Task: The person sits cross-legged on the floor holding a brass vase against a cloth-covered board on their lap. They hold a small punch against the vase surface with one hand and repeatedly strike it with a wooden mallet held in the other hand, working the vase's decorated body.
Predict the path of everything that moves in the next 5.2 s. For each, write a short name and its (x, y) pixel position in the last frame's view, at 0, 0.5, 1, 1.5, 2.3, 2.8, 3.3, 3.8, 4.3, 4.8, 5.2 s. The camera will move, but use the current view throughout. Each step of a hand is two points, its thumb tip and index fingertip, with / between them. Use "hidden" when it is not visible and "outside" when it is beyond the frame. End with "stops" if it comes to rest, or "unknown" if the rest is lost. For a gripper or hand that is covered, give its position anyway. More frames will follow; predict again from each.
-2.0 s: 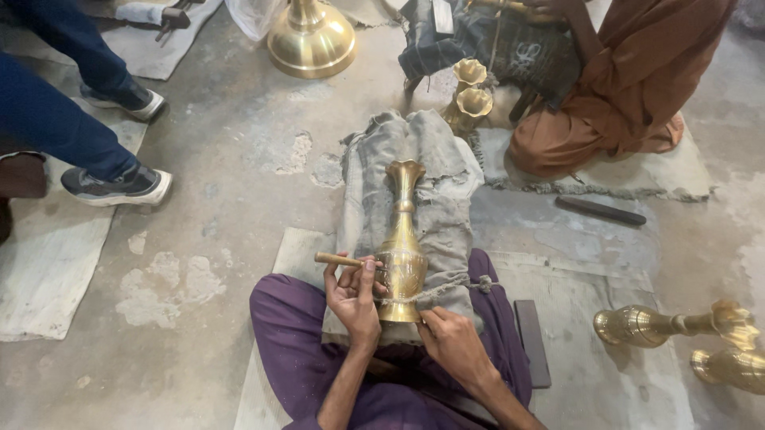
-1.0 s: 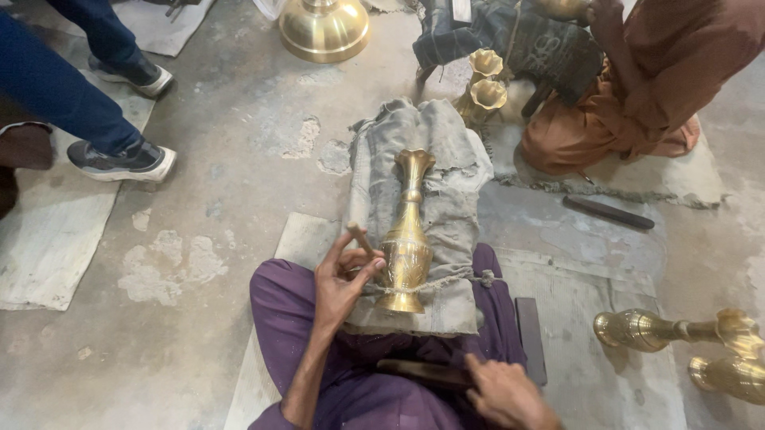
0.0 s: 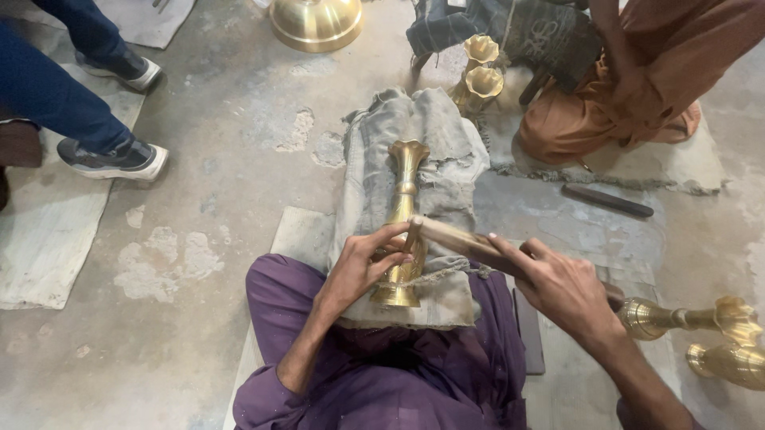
small metal punch: (411, 235) (408, 236) (383, 257) (379, 258) (398, 249) (396, 252) (401, 257) (399, 263) (392, 259) (384, 254) (394, 236)
flat wooden mallet stick: (514, 260) (531, 235) (511, 230) (498, 233) (504, 226) (506, 236) (524, 249) (523, 253) (509, 262) (521, 256) (521, 266)
left hand: (406, 257)/(411, 221) (410, 258)/(407, 222) (399, 258)/(384, 248) (397, 265)/(377, 249) (403, 264)/(396, 233) (402, 265)/(395, 237) (403, 268)/(396, 245) (406, 271)/(395, 256) (401, 276)/(395, 263) (388, 259)/(374, 247) (400, 261)/(390, 218)
right hand: (514, 278)/(494, 231) (529, 254)/(510, 209) (523, 231)/(453, 206) (490, 238)/(435, 212) (522, 247)/(499, 197) (514, 251)/(490, 205) (533, 249)/(484, 217) (533, 249)/(491, 222) (529, 257)/(492, 227) (532, 270)/(520, 233) (449, 291)/(461, 283)

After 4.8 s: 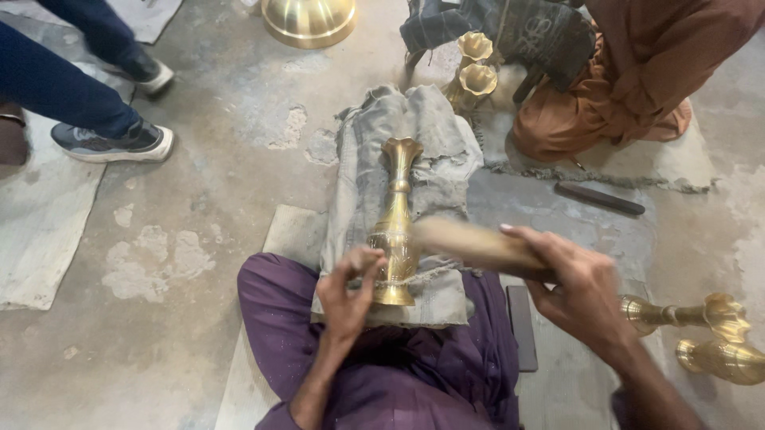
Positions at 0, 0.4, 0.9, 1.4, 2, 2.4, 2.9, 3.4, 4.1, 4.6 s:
small metal punch: (378, 253) (387, 235) (407, 235) (410, 242) (410, 240) (404, 244) (390, 248) (379, 258) hidden hidden
flat wooden mallet stick: (514, 254) (514, 264) (477, 229) (516, 225) (525, 235) (522, 239) (517, 234) (506, 240) (465, 257) (480, 266)
left hand: (382, 257)/(368, 246) (394, 259)/(384, 217) (400, 256)/(404, 223) (400, 260)/(409, 227) (401, 260)/(407, 228) (401, 263)/(402, 230) (398, 265)/(386, 235) (395, 269)/(381, 255) (387, 274)/(374, 262) (389, 281)/(382, 270)
right hand: (526, 269)/(513, 231) (443, 289)/(455, 282) (483, 269)/(495, 223) (520, 261)/(530, 206) (529, 246)/(517, 209) (526, 243)/(500, 216) (523, 236)/(482, 213) (502, 240)/(460, 215) (472, 256)/(436, 224) (485, 263)/(440, 241)

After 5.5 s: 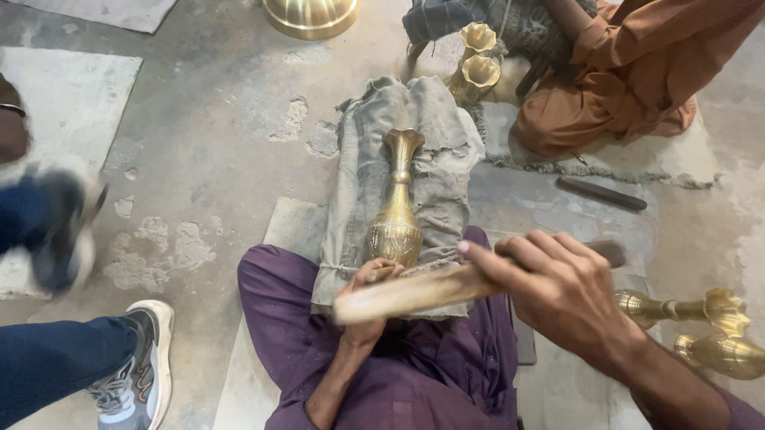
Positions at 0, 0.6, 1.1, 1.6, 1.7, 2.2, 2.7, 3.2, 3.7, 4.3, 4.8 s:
small metal punch: (381, 274) (390, 230) (412, 229) (408, 236) (411, 231) (413, 234) (415, 237) (417, 234) (411, 238) (419, 247) (432, 263)
flat wooden mallet stick: (480, 281) (517, 256) (476, 225) (520, 240) (505, 224) (514, 232) (523, 245) (519, 228) (521, 240) (523, 258) (519, 273)
left hand: (398, 278)/(384, 261) (398, 250)/(395, 217) (403, 249)/(414, 215) (400, 251)/(409, 217) (400, 251)/(408, 218) (401, 255)/(410, 219) (402, 256)/(414, 223) (401, 256)/(411, 221) (400, 257)/(407, 225) (406, 263)/(422, 233) (411, 278)/(438, 257)
right hand: (486, 273)/(455, 243) (456, 275)/(470, 264) (489, 262)/(498, 220) (526, 247)/(514, 210) (527, 258)/(524, 202) (537, 258)/(534, 210) (533, 255)/(523, 215) (534, 260)/(538, 208) (538, 258)/(532, 210) (540, 268)/(522, 235) (535, 278)/(534, 258)

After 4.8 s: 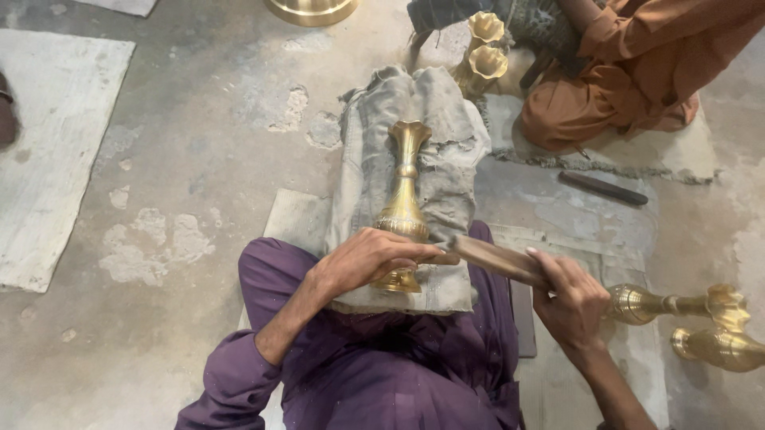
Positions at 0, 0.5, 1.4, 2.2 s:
small metal punch: (435, 258) (408, 231) (406, 237) (379, 237)
flat wooden mallet stick: (521, 268) (514, 252) (512, 214) (488, 201)
left hand: (415, 273)/(442, 252) (400, 249)/(410, 218) (399, 254)/(403, 223) (395, 253)/(379, 227)
right hand: (537, 273)/(537, 253) (521, 283)/(528, 242) (530, 241)/(528, 188) (494, 211)/(461, 177)

